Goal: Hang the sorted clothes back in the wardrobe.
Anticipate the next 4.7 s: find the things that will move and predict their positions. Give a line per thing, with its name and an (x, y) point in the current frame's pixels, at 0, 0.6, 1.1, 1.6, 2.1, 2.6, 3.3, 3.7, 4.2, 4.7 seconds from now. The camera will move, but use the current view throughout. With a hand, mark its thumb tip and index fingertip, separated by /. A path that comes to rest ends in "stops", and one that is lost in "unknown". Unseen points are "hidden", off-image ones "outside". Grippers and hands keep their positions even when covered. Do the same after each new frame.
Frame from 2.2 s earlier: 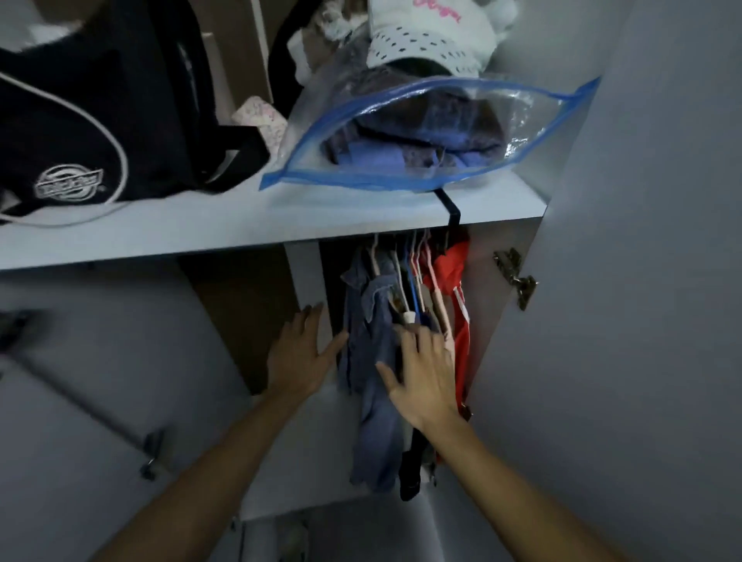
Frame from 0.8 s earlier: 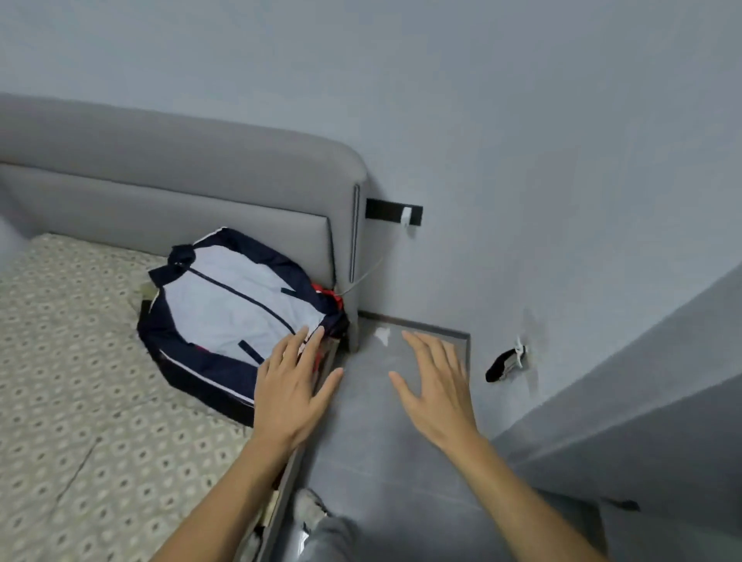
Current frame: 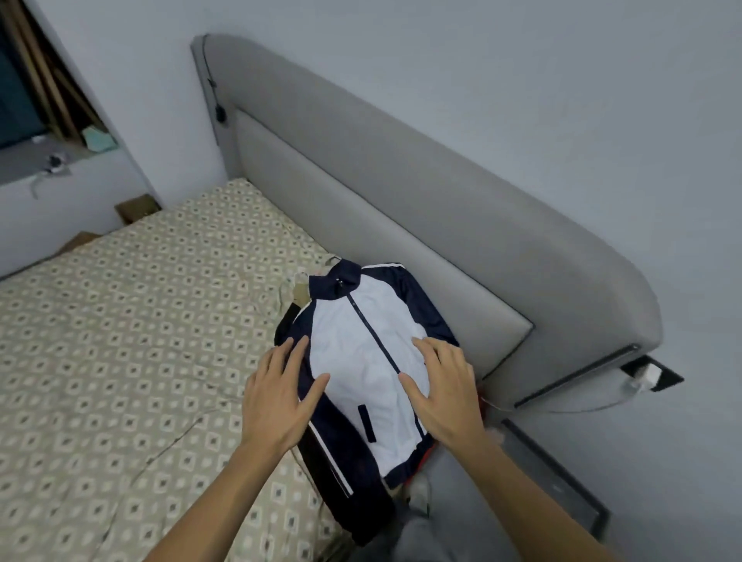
white and navy zip jacket on hanger: (371, 365) (371, 365) (374, 360) (382, 351) (387, 349) (492, 400) outside outside outside hidden
left hand: (323, 371)/(304, 338) (328, 296)/(310, 291) (326, 300)/(309, 301) (315, 289)/(317, 302) (334, 269)/(324, 289) (506, 279)/(457, 299) outside unknown
right hand: (404, 372)/(414, 342) (366, 275)/(367, 259) (357, 280)/(360, 267) (372, 261)/(376, 259) (423, 262)/(426, 270) (686, 374)/(678, 384) unknown

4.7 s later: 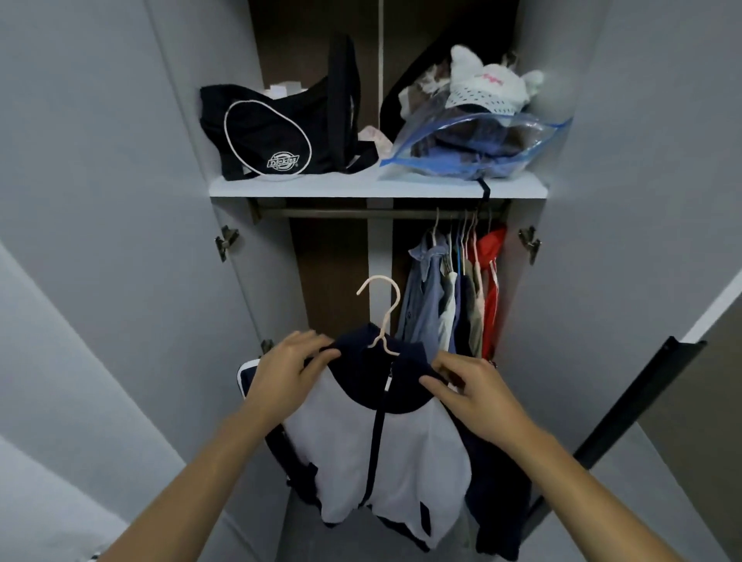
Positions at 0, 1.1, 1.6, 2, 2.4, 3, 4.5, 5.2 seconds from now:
white and navy zip jacket on hanger: (379, 446) (372, 330) (381, 321) (388, 308) (394, 301) (402, 308) (364, 306) hidden
left hand: (334, 347)/(336, 351) (362, 267)/(368, 268) (396, 260)/(386, 268) (402, 244)/(396, 254) (412, 230)/(406, 227) (420, 237)/(415, 233) (244, 347)/(229, 321) outside
right hand: (420, 378)/(441, 386) (404, 305)/(405, 304) (405, 295)/(406, 294) (411, 277)/(410, 272) (415, 260)/(418, 254) (422, 277)/(423, 265) (287, 348)/(295, 315) outside

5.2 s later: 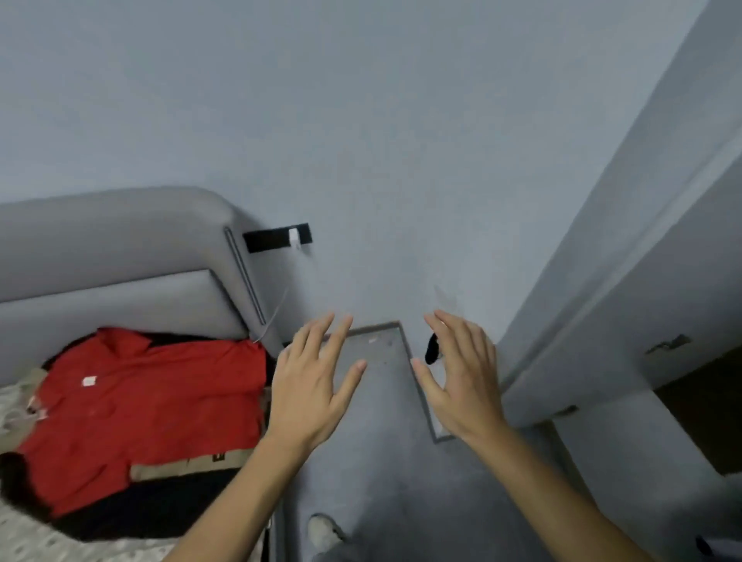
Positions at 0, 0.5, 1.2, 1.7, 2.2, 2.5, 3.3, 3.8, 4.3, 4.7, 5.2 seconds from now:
red polo shirt on pink hanger: (145, 406) (145, 406) (145, 406) (148, 404) (137, 399) (111, 389) (108, 308) (256, 262) (428, 332) (623, 448) outside
left hand: (360, 359)/(346, 318) (52, 415)/(25, 391) outside (38, 432)/(23, 452) (15, 428)/(5, 446) outside (2, 252)/(6, 251) (171, 172)/(178, 173) (397, 211)/(404, 194) outside outside
right hand: (418, 356)/(429, 318) (144, 365)/(143, 327) (27, 363)/(18, 349) (45, 387)/(36, 380) (29, 388)/(30, 379) (16, 357)/(23, 348) (91, 216)/(111, 212) (264, 173)/(279, 173) (523, 279)/(539, 277) outside unknown

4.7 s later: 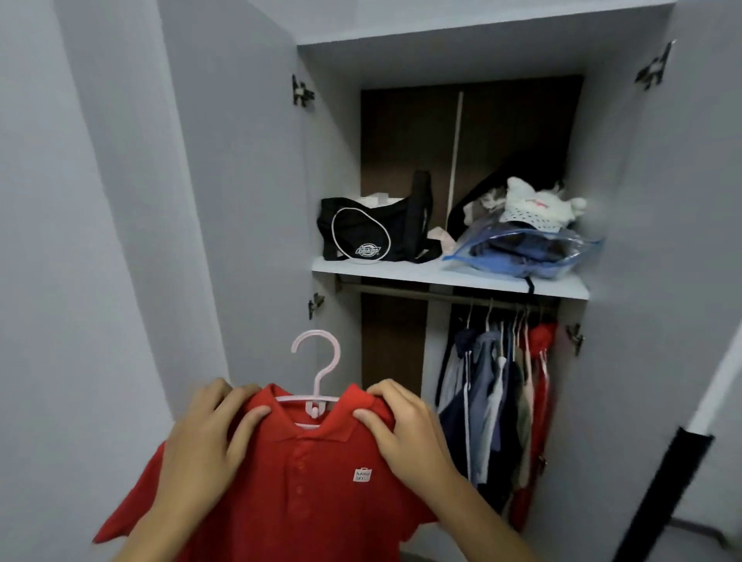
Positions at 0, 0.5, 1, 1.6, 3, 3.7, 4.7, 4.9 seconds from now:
red polo shirt on pink hanger: (301, 498) (429, 449) (408, 400) (423, 384) (441, 379) (439, 368) (423, 360) (423, 360)
left hand: (261, 408)/(258, 395) (397, 366)/(391, 359) (398, 338)/(398, 336) (424, 333)/(418, 325) (458, 312)/(455, 313) (453, 321)/(450, 316) (305, 421)/(287, 404) (199, 529)/(173, 507)
right hand: (358, 406)/(365, 403) (476, 384)/(481, 380) (449, 362)/(457, 361) (446, 350)/(450, 353) (457, 330)/(460, 329) (454, 341)/(466, 331) (326, 422)/(326, 403) (239, 501)/(237, 472)

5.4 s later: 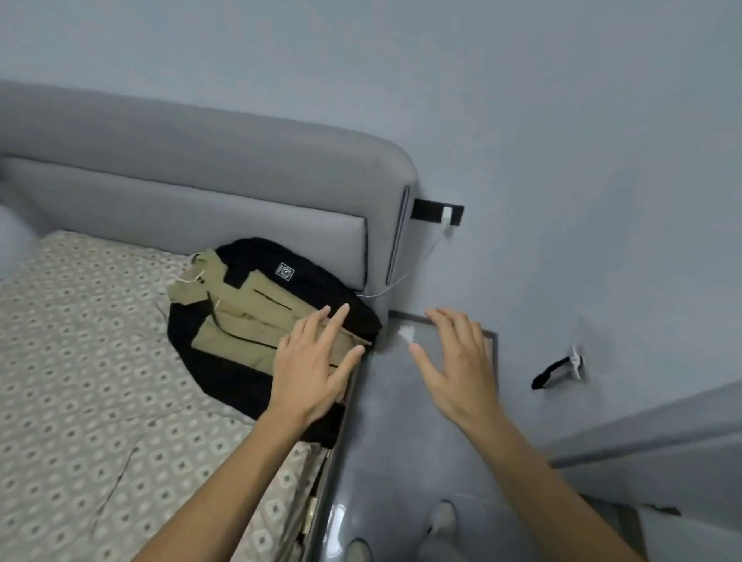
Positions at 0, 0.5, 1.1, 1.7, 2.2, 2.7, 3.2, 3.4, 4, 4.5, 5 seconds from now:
khaki and black jacket on white hanger: (261, 324) (261, 324) (261, 324) (265, 324) (267, 328) (263, 310) (273, 291) (306, 272) (501, 347) outside outside
left hand: (356, 342)/(343, 304) (233, 309)/(206, 291) (162, 287)/(144, 291) (189, 285)/(173, 290) (186, 299)/(182, 312) (188, 281)/(193, 296) (213, 235)/(200, 261) (266, 196)/(246, 215) (521, 250)/(469, 255) outside outside
right hand: (416, 344)/(427, 312) (301, 277)/(299, 256) (225, 246)/(218, 231) (206, 252)/(197, 243) (214, 271)/(207, 260) (219, 246)/(229, 248) (278, 211)/(307, 212) (343, 194)/(372, 207) (615, 314)/(652, 355) outside unknown

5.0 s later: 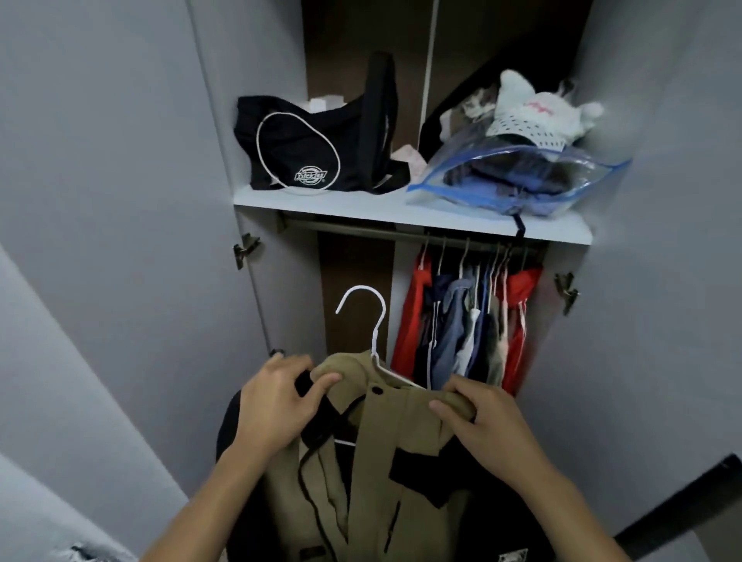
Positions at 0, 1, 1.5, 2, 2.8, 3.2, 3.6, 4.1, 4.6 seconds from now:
khaki and black jacket on white hanger: (371, 469) (359, 335) (368, 336) (374, 327) (393, 333) (390, 331) (390, 331) (390, 331) hidden
left hand: (335, 370)/(313, 386) (367, 275)/(366, 273) (385, 258)/(381, 265) (400, 251)/(395, 254) (411, 267)/(407, 273) (381, 287)/(374, 275) (279, 388)/(258, 366) outside unknown
right hand: (431, 401)/(449, 416) (375, 313)/(386, 326) (384, 289)/(390, 300) (395, 278)/(398, 286) (404, 311)/(410, 301) (390, 313)/(401, 303) (310, 380)/(314, 353) outside unknown

